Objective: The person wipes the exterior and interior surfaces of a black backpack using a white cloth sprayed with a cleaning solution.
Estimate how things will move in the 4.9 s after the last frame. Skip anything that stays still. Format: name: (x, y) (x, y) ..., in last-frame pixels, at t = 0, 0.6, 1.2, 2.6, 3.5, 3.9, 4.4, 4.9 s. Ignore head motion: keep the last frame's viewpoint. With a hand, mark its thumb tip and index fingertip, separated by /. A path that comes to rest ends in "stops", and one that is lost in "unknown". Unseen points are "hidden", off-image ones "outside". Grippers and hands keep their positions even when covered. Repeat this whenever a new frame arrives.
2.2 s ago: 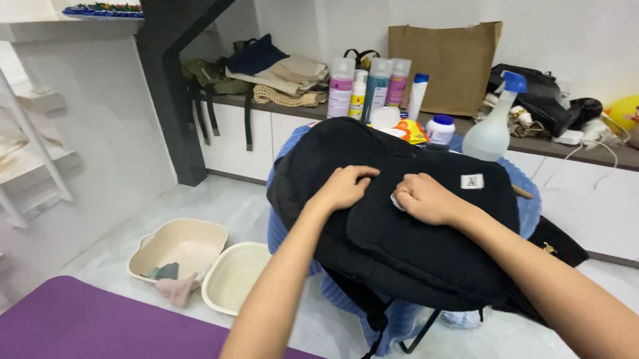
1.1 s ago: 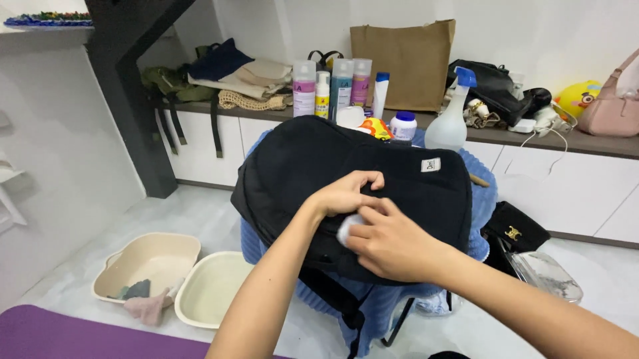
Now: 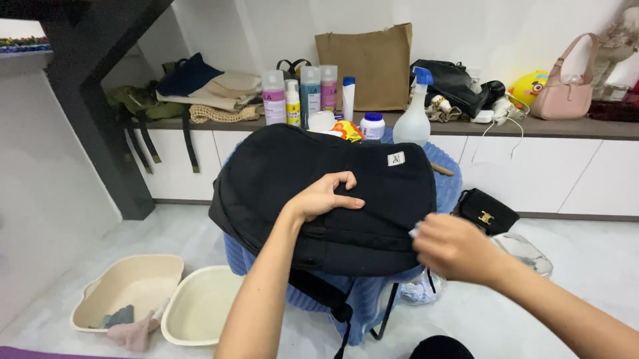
white cloth: (414, 232) (391, 242) (470, 161) (418, 142) (393, 146) (396, 145) (378, 133) (383, 138)
translucent spray bottle with blue trigger: (413, 118) (413, 118) (413, 118) (413, 118) (413, 118) (421, 123) (456, 109) (462, 154)
left hand: (360, 208)/(347, 192) (359, 205)/(346, 189) (399, 145)/(382, 133) (406, 107)/(405, 126) (389, 119)/(385, 129) (386, 130)/(380, 130) (363, 119)/(370, 120) (359, 118)/(373, 119)
right hand: (418, 246)/(424, 248) (398, 248)/(403, 249) (487, 160)/(490, 147) (430, 132)/(422, 128) (419, 102)/(444, 97) (411, 92)/(421, 94) (431, 62)/(432, 58) (417, 119)/(415, 114)

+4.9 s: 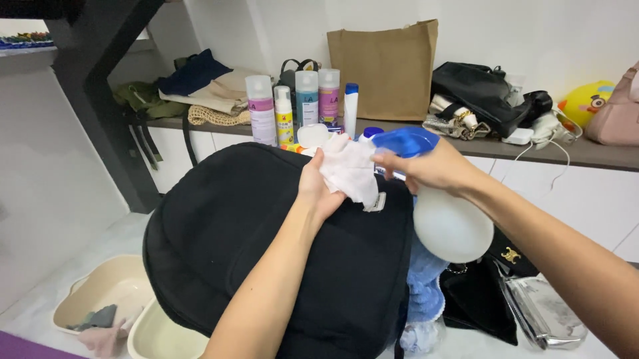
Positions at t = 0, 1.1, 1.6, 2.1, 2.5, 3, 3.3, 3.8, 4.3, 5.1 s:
white cloth: (350, 169) (353, 170) (354, 171) (358, 167) (372, 186) (351, 243) (354, 261) (390, 284) (368, 276) outside
translucent spray bottle with blue trigger: (445, 207) (446, 149) (437, 150) (432, 155) stops
left hand: (319, 143)/(342, 143) (324, 147)/(345, 146) (326, 144)/(346, 147) (349, 153)/(348, 143) (354, 153)/(373, 158) (319, 214)/(334, 208) (299, 254)/(322, 239) (410, 282)/(402, 211) (354, 234)/(345, 214) (347, 241)/(345, 218)
right hand: (377, 159)/(382, 148) (450, 89)/(454, 101) (432, 118)/(449, 114) (427, 149)/(433, 146) (382, 191)/(378, 185) (394, 226)/(395, 220) (416, 239)/(403, 242) (414, 242)/(402, 238) (368, 295)/(373, 256) outside

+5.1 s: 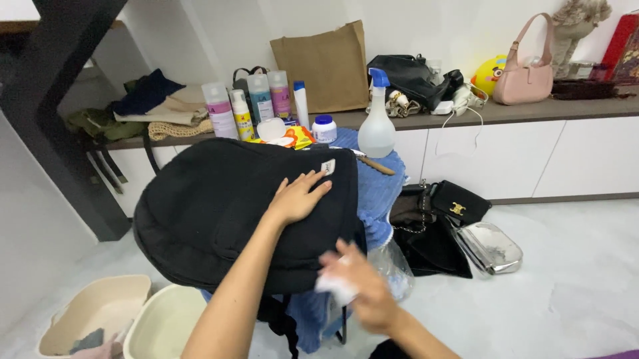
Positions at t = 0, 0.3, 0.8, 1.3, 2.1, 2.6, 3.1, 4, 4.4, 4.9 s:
white cloth: (336, 285) (371, 160) (342, 253) (340, 242) (353, 182) (353, 165) (388, 200) (353, 189) (376, 136) (335, 165)
left hand: (328, 186)/(323, 175) (332, 181)/(323, 175) (335, 185)/(326, 177) (333, 188)/(327, 177) (336, 182)/(329, 178) (338, 181)/(330, 177) (340, 177)/(332, 174) (341, 172)/(337, 160) (330, 174)/(324, 166) (296, 183)/(275, 169)
right hand: (338, 290)/(323, 269) (372, 163)/(368, 149) (346, 266)/(326, 242) (348, 257)/(331, 227) (360, 185)/(347, 178) (360, 160)/(349, 149) (393, 201)/(379, 202) (360, 196)/(342, 190) (370, 129)/(369, 146) (335, 170)/(338, 171)

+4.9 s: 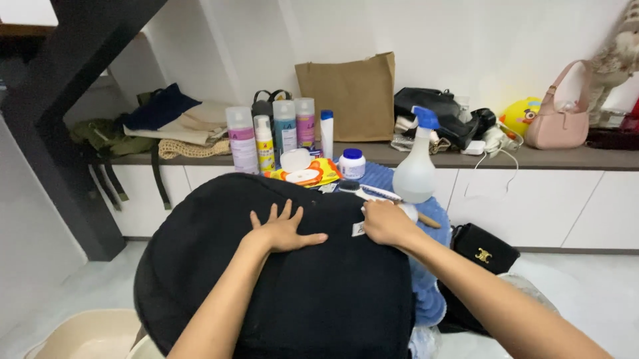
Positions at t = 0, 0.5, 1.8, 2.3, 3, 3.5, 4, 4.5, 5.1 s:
white cloth: (367, 209) (327, 200) (337, 203) (359, 202) (325, 203) (347, 176) (335, 204) (224, 162) (264, 211)
left hand: (325, 234)/(298, 210) (321, 232)/(294, 207) (312, 231)/(292, 206) (312, 232)/(293, 206) (312, 233)/(295, 208) (312, 230)/(294, 205) (307, 225)/(294, 204) (221, 171)/(212, 157) (272, 232)/(279, 223)
right hand: (368, 217)/(370, 216) (323, 202)/(328, 214) (338, 206)/(339, 207) (366, 208)/(364, 206) (338, 206)/(333, 206) (355, 183)/(346, 177) (342, 207)/(347, 213) (253, 184)/(251, 182) (276, 218)/(285, 227)

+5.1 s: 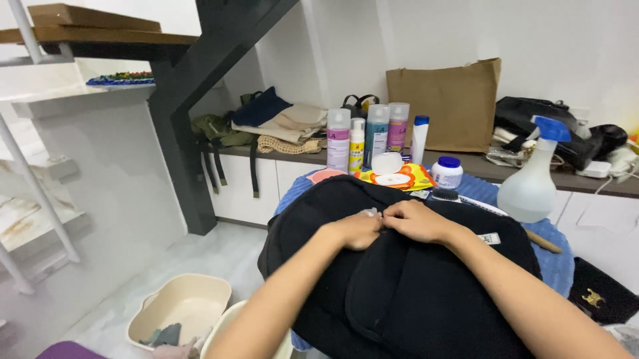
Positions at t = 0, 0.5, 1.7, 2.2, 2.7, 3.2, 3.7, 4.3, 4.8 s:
black backpack: (401, 277) (401, 277) (401, 277) (401, 277) (401, 277) (401, 277) (401, 277) (448, 315) (423, 270)
white cloth: (369, 213) (363, 215) (304, 236) (344, 260) (350, 339) (339, 327) (291, 346) (295, 281) (383, 224)
left hand: (377, 235)/(381, 227) (380, 234)/(385, 226) (310, 250)/(303, 224) (331, 269)/(338, 234) outside/(367, 354) outside/(353, 348) (295, 304)/(290, 296) (341, 272)/(291, 248) (418, 261)/(388, 213)
right hand: (386, 221)/(393, 232) (383, 219)/(389, 235) (389, 217)/(396, 232) (393, 217)/(401, 231) (393, 223)/(397, 234) (394, 221)/(400, 233) outside/(486, 313) (525, 269)/(533, 255) (499, 248)/(493, 245)

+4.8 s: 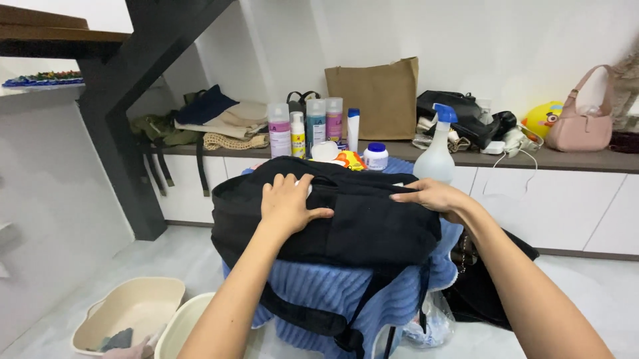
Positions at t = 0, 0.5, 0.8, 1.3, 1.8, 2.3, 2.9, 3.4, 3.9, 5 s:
white cloth: (305, 187) (393, 145) (394, 194) (421, 192) (432, 195) (409, 201) (363, 238) (375, 234) (392, 201) (350, 250)
left hand: (333, 213)/(310, 179) (388, 162)/(400, 150) (399, 210)/(411, 177) (408, 194)/(414, 198) (412, 198)/(428, 199) (390, 205)/(399, 203) (354, 231)/(350, 231) (365, 238)/(371, 230) (379, 204)/(382, 205) (347, 226)/(350, 233)
right hand: (397, 198)/(396, 198) (399, 187)/(401, 194) (405, 183)/(405, 193) (410, 187)/(406, 190) (416, 181)/(411, 187) (411, 189)/(409, 191) (407, 182)/(407, 186) (408, 185)/(408, 189) (407, 182)/(409, 187) (405, 186)/(406, 194)

